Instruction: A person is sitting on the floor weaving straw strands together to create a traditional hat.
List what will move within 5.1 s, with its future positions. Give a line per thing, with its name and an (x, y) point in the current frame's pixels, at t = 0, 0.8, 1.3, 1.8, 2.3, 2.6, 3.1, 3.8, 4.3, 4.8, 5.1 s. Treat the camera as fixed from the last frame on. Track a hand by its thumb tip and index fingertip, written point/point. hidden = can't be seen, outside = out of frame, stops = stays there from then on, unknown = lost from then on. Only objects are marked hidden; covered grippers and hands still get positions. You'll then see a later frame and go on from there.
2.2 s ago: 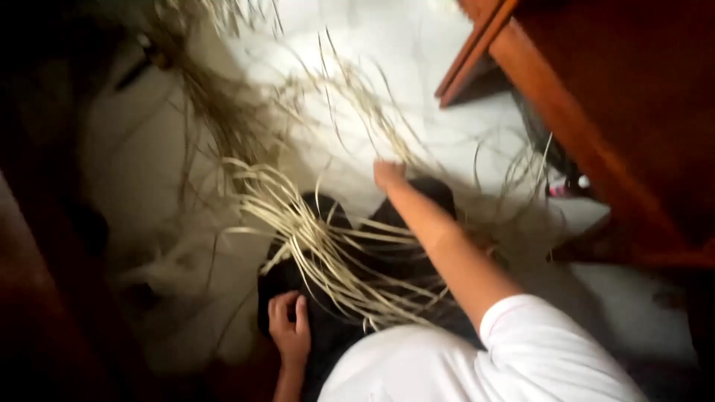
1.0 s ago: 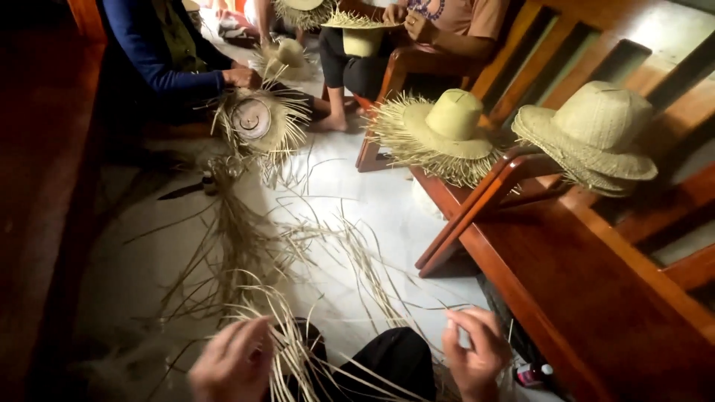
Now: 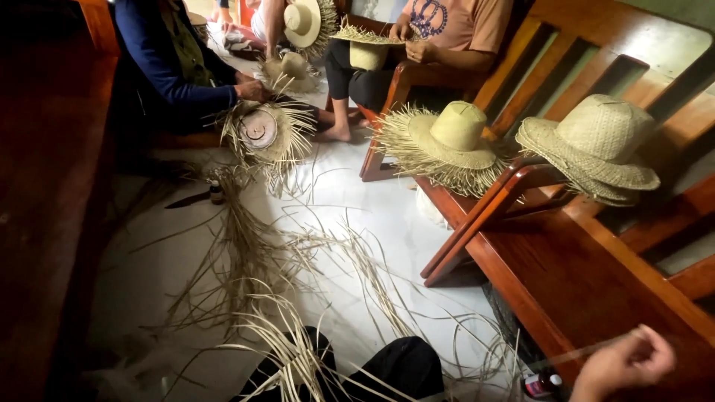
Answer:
partly woven straw hat piece: (299, 366) (299, 366) (299, 366) (299, 366) (299, 366) (299, 366) (299, 366) (286, 322) (292, 321) (297, 322) (296, 327)
single straw strand: (581, 352) (375, 363) (372, 364) (348, 362) (302, 362) (322, 345) (260, 318) (292, 317) hidden hidden hidden
left hand: (42, 385)/(58, 384) (327, 381)/(325, 358) (307, 382)/(311, 370) (322, 388)/(323, 387) (243, 387)/(253, 382) (170, 400)/(174, 390) (224, 326)/(213, 315) (282, 328)/(278, 325) (283, 334)/(283, 334) (287, 330)/(290, 329) (289, 331)/(292, 330)
right hand: (639, 334)/(646, 331) (357, 359)/(360, 357) (349, 360)/(351, 360) (355, 357)/(355, 356) (429, 319)/(422, 318) (417, 317)/(409, 310) (306, 321)/(304, 313) (306, 313)/(305, 308) (390, 272)/(387, 266) (317, 323)/(321, 313) (310, 342)/(303, 321)

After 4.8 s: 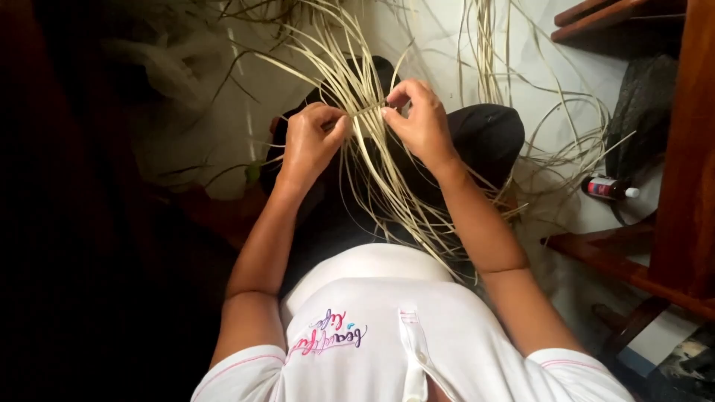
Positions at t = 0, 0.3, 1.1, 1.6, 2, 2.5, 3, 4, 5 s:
partly woven straw hat piece: (368, 122) (363, 126) (377, 129) (392, 139) (376, 140) (374, 143) (375, 144) (373, 148) (376, 155)
left hand: (342, 118)/(346, 117) (345, 120)/(349, 119) (359, 132)/(364, 130) (369, 135)/(370, 135) (360, 135)/(365, 136) (361, 134)/(365, 134) (363, 138)/(366, 136) (373, 137)/(374, 130) (380, 150)/(379, 152)
right hand: (381, 114)/(390, 102) (366, 135)/(363, 106) (368, 118)/(379, 114) (375, 85)/(380, 63) (383, 128)/(384, 135) (381, 139)/(381, 134) (390, 133)/(391, 135) (390, 145)/(393, 143) (382, 126)/(397, 127)

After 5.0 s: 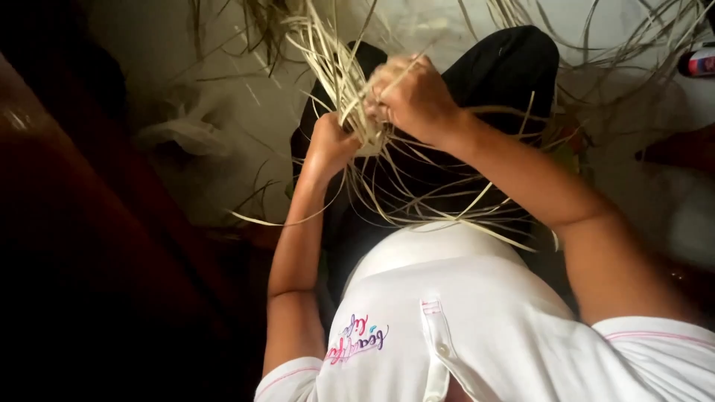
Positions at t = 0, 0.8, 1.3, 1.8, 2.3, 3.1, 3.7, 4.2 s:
partly woven straw hat piece: (371, 134) (374, 132) (358, 123) (369, 130) (375, 127) (370, 126) (369, 120) (367, 112)
left hand: (358, 134)/(361, 135) (382, 114)/(373, 120) (380, 115)/(373, 123) (379, 109)/(376, 111) (382, 104)/(372, 106) (370, 105)/(367, 106) (368, 102)/(361, 111) (382, 96)/(365, 91)
right hand: (366, 102)/(382, 96) (368, 170)/(371, 177) (336, 206)/(350, 154) (495, 122)/(515, 101) (352, 225)/(322, 200) (574, 58)/(619, 20) outside outside

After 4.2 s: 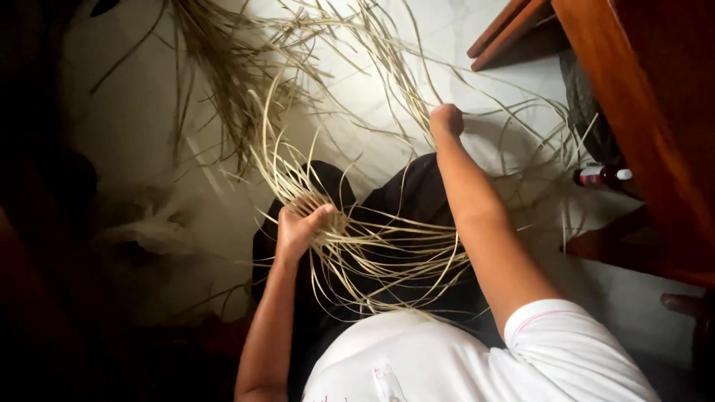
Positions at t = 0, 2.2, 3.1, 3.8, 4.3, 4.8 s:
partly woven straw hat piece: (328, 222) (326, 249) (326, 249) (326, 249) (314, 240) (318, 239)
single straw strand: (430, 78) outside (363, 226) (310, 241) (306, 230) (311, 230)
left hand: (340, 209)/(328, 204) (85, 320)/(96, 319) (331, 261)/(335, 248) (244, 238)/(227, 214) (304, 240)/(302, 233) (307, 237)/(309, 235)
right hand: (439, 111)/(440, 115) (592, 135)/(590, 127) (410, 190)/(411, 190) (325, 242)/(329, 245) (319, 224)/(324, 225) (323, 223)/(328, 225)

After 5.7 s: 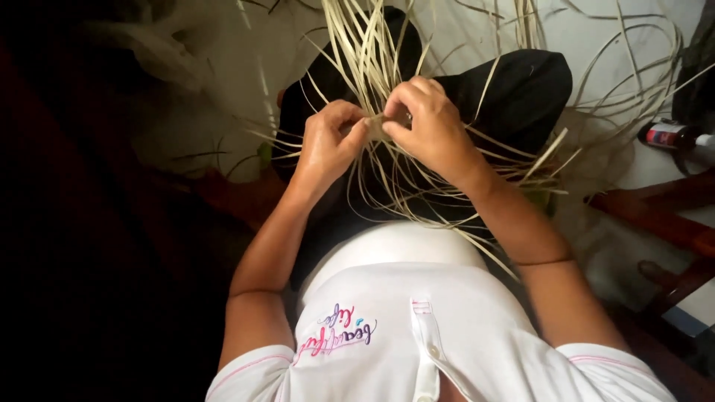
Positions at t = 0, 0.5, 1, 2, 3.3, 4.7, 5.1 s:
partly woven straw hat piece: (378, 126) (381, 129) (379, 133) (384, 132) (384, 118) (373, 108) (382, 113)
left hand: (364, 127)/(365, 128) (365, 127)/(369, 124) (364, 128)/(367, 121) (372, 130)/(371, 127) (395, 91)/(368, 96) unknown
right hand: (389, 126)/(394, 114) (376, 120)/(377, 99) (378, 112)/(370, 116) (374, 76)/(379, 84) (352, 165)/(402, 149) (379, 150)/(390, 144) (384, 190)/(403, 163)

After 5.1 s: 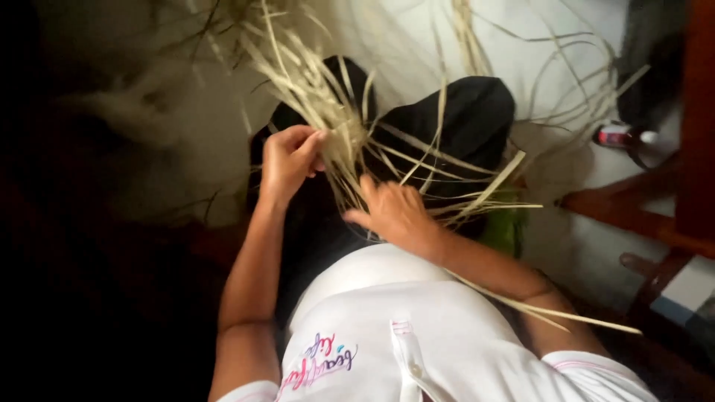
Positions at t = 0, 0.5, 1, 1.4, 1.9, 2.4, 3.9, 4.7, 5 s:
partly woven straw hat piece: (345, 141) (329, 146) (339, 140) (341, 120) stops
single straw strand: hidden hidden hidden hidden hidden outside (404, 143) (387, 151) (400, 116)
left hand: (321, 136)/(322, 139) (319, 136)/(319, 141) (297, 140)/(280, 113) (299, 153)/(298, 155) (358, 190)/(348, 199) (353, 181)/(345, 190) (356, 168)/(358, 170) (374, 164)/(383, 163) (328, 185)/(356, 192)
right hand: (355, 212)/(371, 184) (498, 282)/(500, 277) (552, 116)/(560, 95) (525, 79)/(535, 76) (453, 2)/(450, 0) (458, 18)/(450, 15) (532, 107)/(532, 87) (393, 129)/(394, 130) (468, 52)/(467, 52)

